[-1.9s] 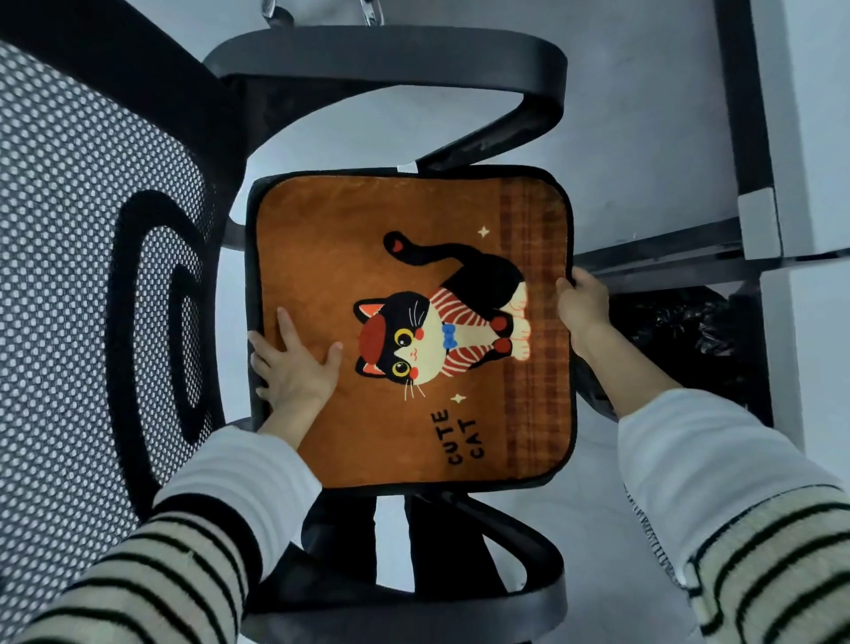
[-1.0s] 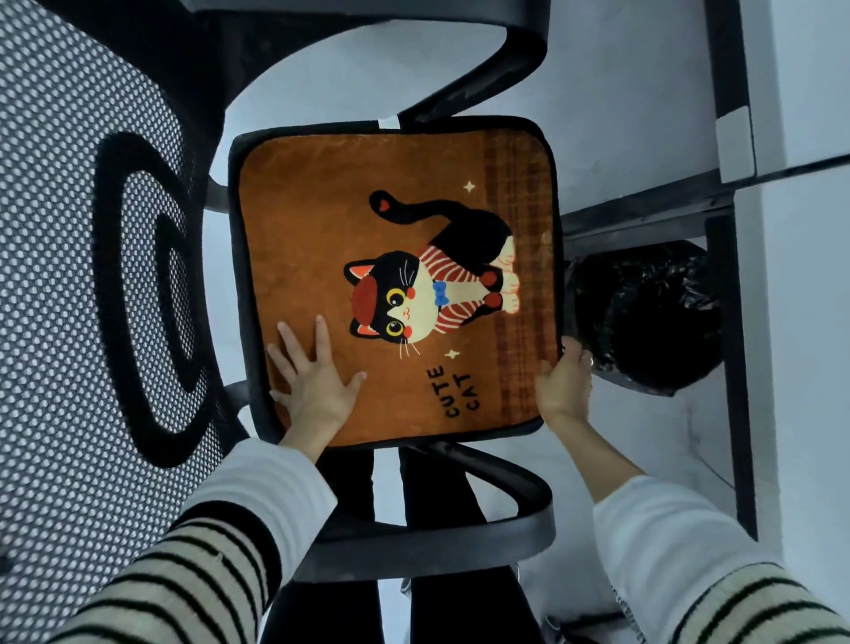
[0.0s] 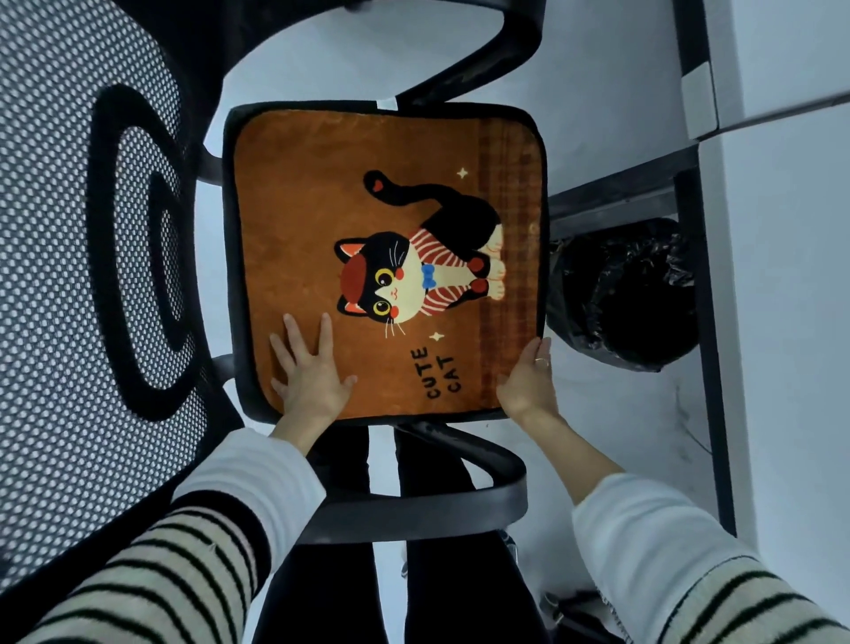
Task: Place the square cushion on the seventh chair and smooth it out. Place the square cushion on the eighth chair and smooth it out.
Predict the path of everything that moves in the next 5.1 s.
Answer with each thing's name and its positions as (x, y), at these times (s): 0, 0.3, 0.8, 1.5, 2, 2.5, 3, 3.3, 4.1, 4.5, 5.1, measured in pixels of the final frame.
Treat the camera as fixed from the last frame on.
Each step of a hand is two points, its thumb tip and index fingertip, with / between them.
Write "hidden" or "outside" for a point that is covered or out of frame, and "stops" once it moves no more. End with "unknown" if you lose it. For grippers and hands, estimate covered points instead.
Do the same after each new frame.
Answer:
square brown cat cushion: (389, 263) (394, 291) (394, 291) (394, 291) (394, 291) hidden hidden hidden hidden hidden hidden
left hand: (354, 373)/(323, 311) (353, 375)/(346, 352) (35, 156)/(113, 127) unknown
right hand: (510, 379)/(541, 337) (506, 393)/(505, 390) (395, 371)/(398, 340) unknown

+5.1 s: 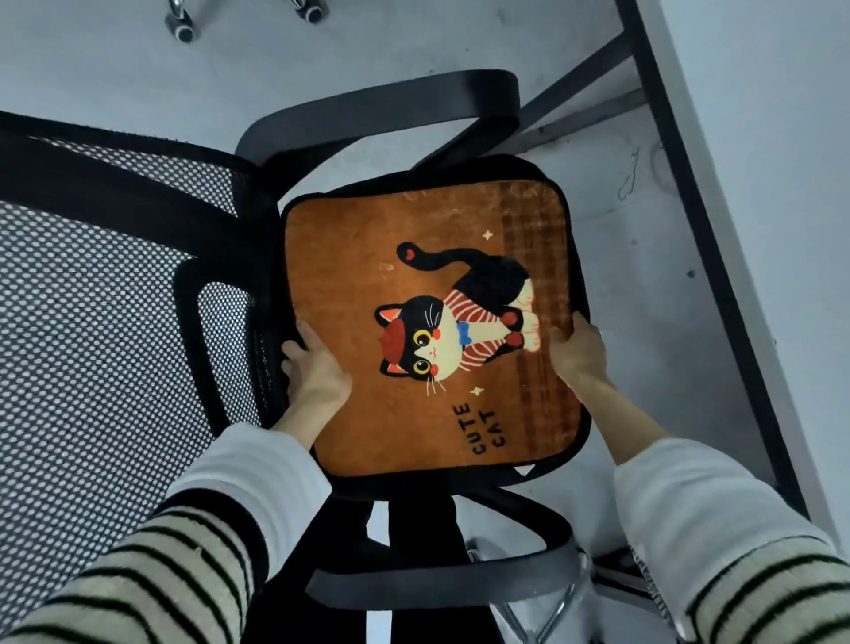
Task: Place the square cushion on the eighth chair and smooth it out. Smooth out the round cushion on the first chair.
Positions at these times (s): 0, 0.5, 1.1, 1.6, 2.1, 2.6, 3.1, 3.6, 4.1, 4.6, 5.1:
left hand: (341, 368)/(294, 318) (335, 373)/(291, 327) (339, 270)/(319, 218) (368, 373)/(327, 329) (369, 387)/(332, 345) (386, 453)/(376, 387) (359, 388)/(363, 357) unknown
right hand: (558, 325)/(577, 312) (570, 315)/(579, 307) (570, 357)/(582, 359) (579, 366)/(575, 363) (585, 372)/(587, 366) (513, 407)/(548, 365) (470, 425)/(481, 412) unknown

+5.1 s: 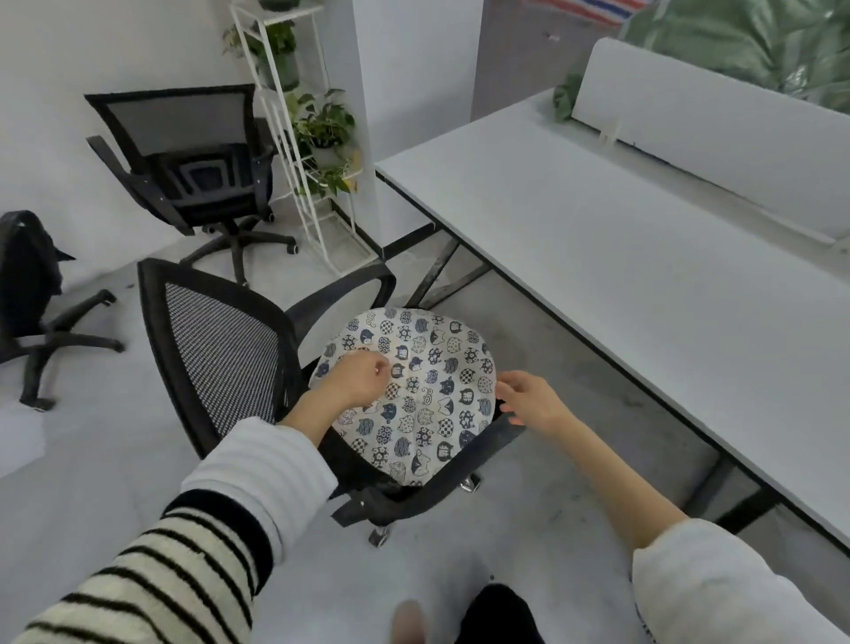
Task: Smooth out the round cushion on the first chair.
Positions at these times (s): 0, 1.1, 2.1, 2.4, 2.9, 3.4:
round white cushion with blue cat pattern: (405, 392) (404, 392) (397, 384) (396, 380) stops
left hand: (386, 366)/(388, 370) (359, 351)/(338, 340) (378, 335)/(373, 314) (404, 390)/(385, 359) (422, 457)/(400, 404) (404, 411)/(400, 402)
right hand: (493, 380)/(489, 379) (468, 359)/(488, 365) (473, 405)/(499, 407) (452, 391)/(479, 369) (431, 439)/(440, 395) (451, 398)/(456, 388)

